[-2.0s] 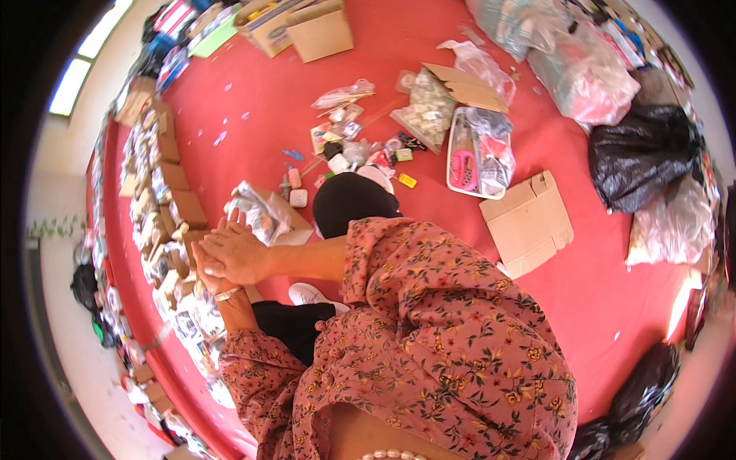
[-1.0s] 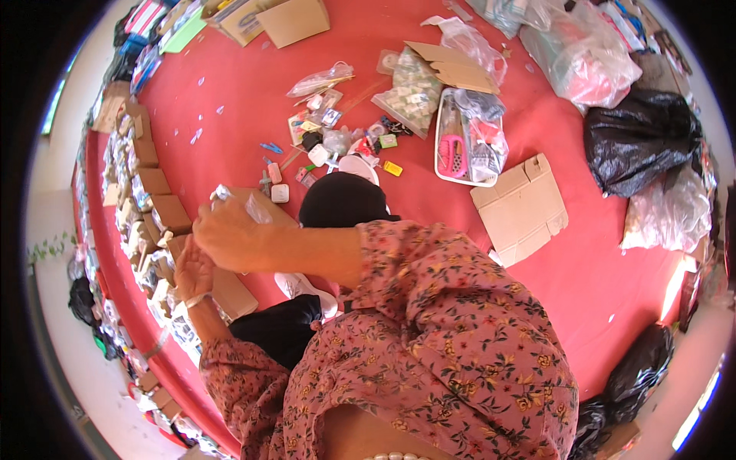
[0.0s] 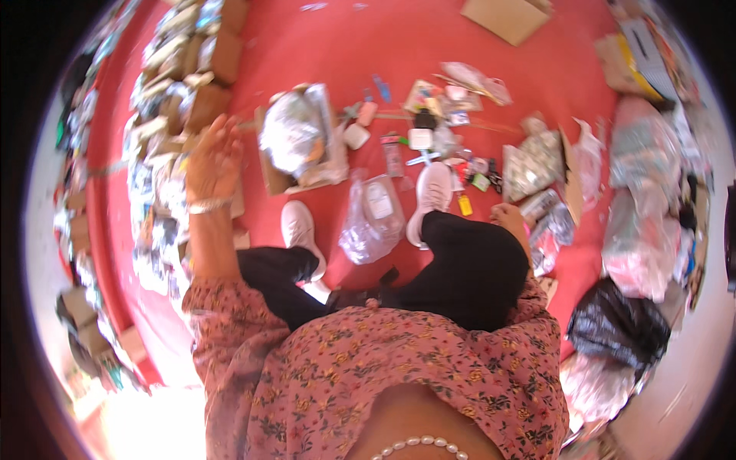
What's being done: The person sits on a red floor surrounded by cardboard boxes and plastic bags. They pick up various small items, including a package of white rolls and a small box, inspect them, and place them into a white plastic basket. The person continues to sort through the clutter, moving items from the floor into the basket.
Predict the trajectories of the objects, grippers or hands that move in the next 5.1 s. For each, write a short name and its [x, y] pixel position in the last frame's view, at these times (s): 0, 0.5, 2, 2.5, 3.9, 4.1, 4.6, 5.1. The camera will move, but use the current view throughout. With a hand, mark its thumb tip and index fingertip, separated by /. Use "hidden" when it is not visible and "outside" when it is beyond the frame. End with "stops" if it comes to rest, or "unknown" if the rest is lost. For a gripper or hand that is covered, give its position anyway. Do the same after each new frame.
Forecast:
brown folding cardboard box: [547, 289] [547, 289] [547, 289] [547, 289] [547, 289] [545, 324] [557, 335] [592, 347]
left hand: [218, 132]/[223, 118] [233, 128]/[238, 111] [403, 92]/[337, 41] [373, 116]/[358, 130] [313, 211]/[316, 197] [310, 209]/[311, 195] [331, 214]/[333, 207] [330, 207]/[332, 200]
right hand: [495, 208]/[491, 212] [447, 134]/[444, 136] [289, 279]/[291, 274] [476, 143]/[483, 149] [486, 309]/[482, 304] [498, 312]/[496, 311] [533, 341]/[531, 337] [568, 347]/[562, 348]

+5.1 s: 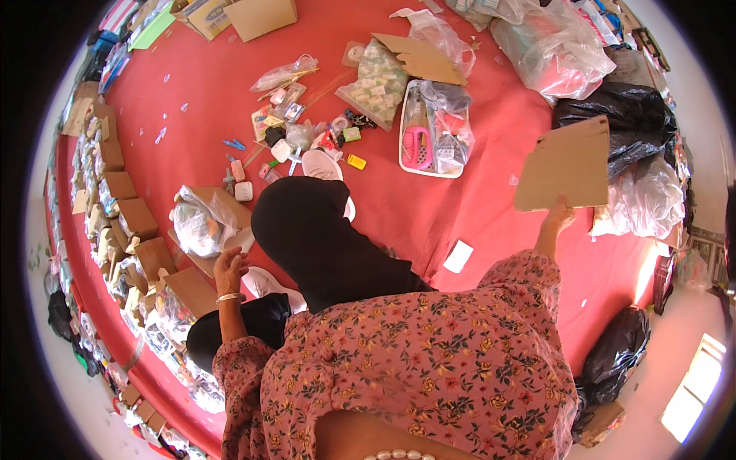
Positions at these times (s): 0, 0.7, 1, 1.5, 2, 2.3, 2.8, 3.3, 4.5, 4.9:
brown folding cardboard box: [566, 167] [509, 177] [516, 164] [519, 180] [512, 175] [525, 176] outside [142, 229] [157, 254] [152, 261]
left hand: [238, 255]/[239, 249] [255, 259]/[256, 255] [257, 267]/[258, 262] [278, 269]/[280, 266] [270, 268]/[272, 265] [280, 267]/[281, 263] [204, 229]/[201, 216] [121, 283]/[136, 253] [150, 284]/[140, 263] [143, 284]/[131, 267]
right hand: [562, 191]/[559, 197] [483, 209]/[488, 210] [499, 204]/[501, 210] [504, 203]/[509, 207] [499, 206]/[510, 208] [510, 197]/[517, 198] [438, 39]/[447, 29] [202, 260]/[202, 254] [163, 231]/[158, 213] [140, 280]/[128, 230]

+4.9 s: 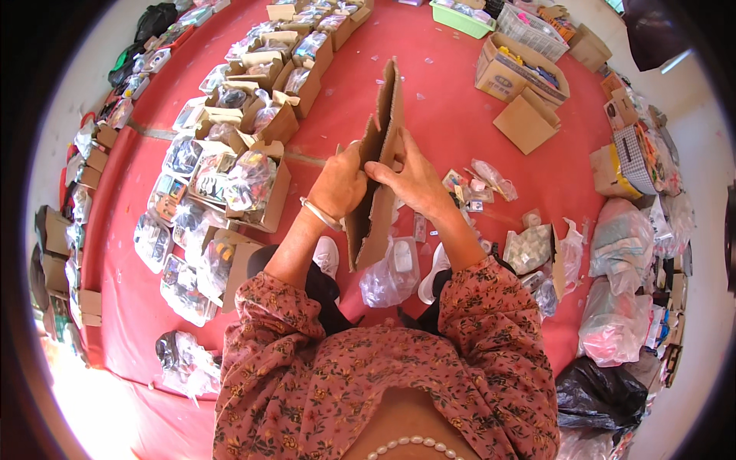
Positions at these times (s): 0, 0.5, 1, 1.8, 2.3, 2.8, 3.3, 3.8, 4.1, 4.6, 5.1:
brown folding cardboard box: [375, 167] [382, 139] [381, 153] [382, 153] [366, 144] [370, 154] [372, 150] [364, 153] [367, 150] stops
left hand: [360, 166]/[367, 143] [302, 143]/[307, 130] [311, 149]/[312, 137] [341, 142]/[322, 130] [328, 150]/[330, 121] [324, 135]/[323, 123] [326, 136]/[326, 128] [330, 148]/[332, 130] [329, 148]/[331, 128] [325, 140]/[325, 120] [335, 133]/[320, 113]
right hand: [378, 168]/[404, 131] [465, 149]/[460, 133] [457, 148]/[449, 136] [446, 159]/[441, 153] [428, 162]/[424, 151] [426, 168]/[421, 156] [412, 192]/[403, 162] [411, 205]/[417, 196] [405, 197]/[412, 192] [405, 177]/[419, 178] [401, 179]/[409, 172]

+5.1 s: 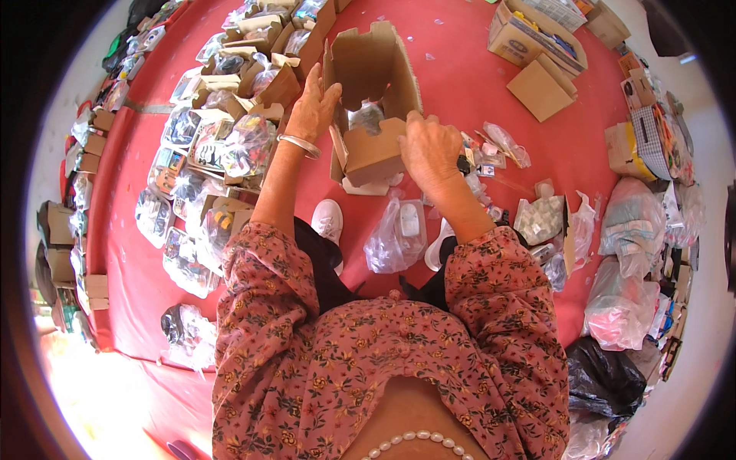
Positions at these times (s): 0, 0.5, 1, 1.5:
left hand: [334, 87]/[318, 67] [321, 92]/[312, 66] stops
right hand: [408, 136]/[416, 128] [383, 147]/[359, 119] [382, 160]/[367, 121] [391, 167]/[371, 126]

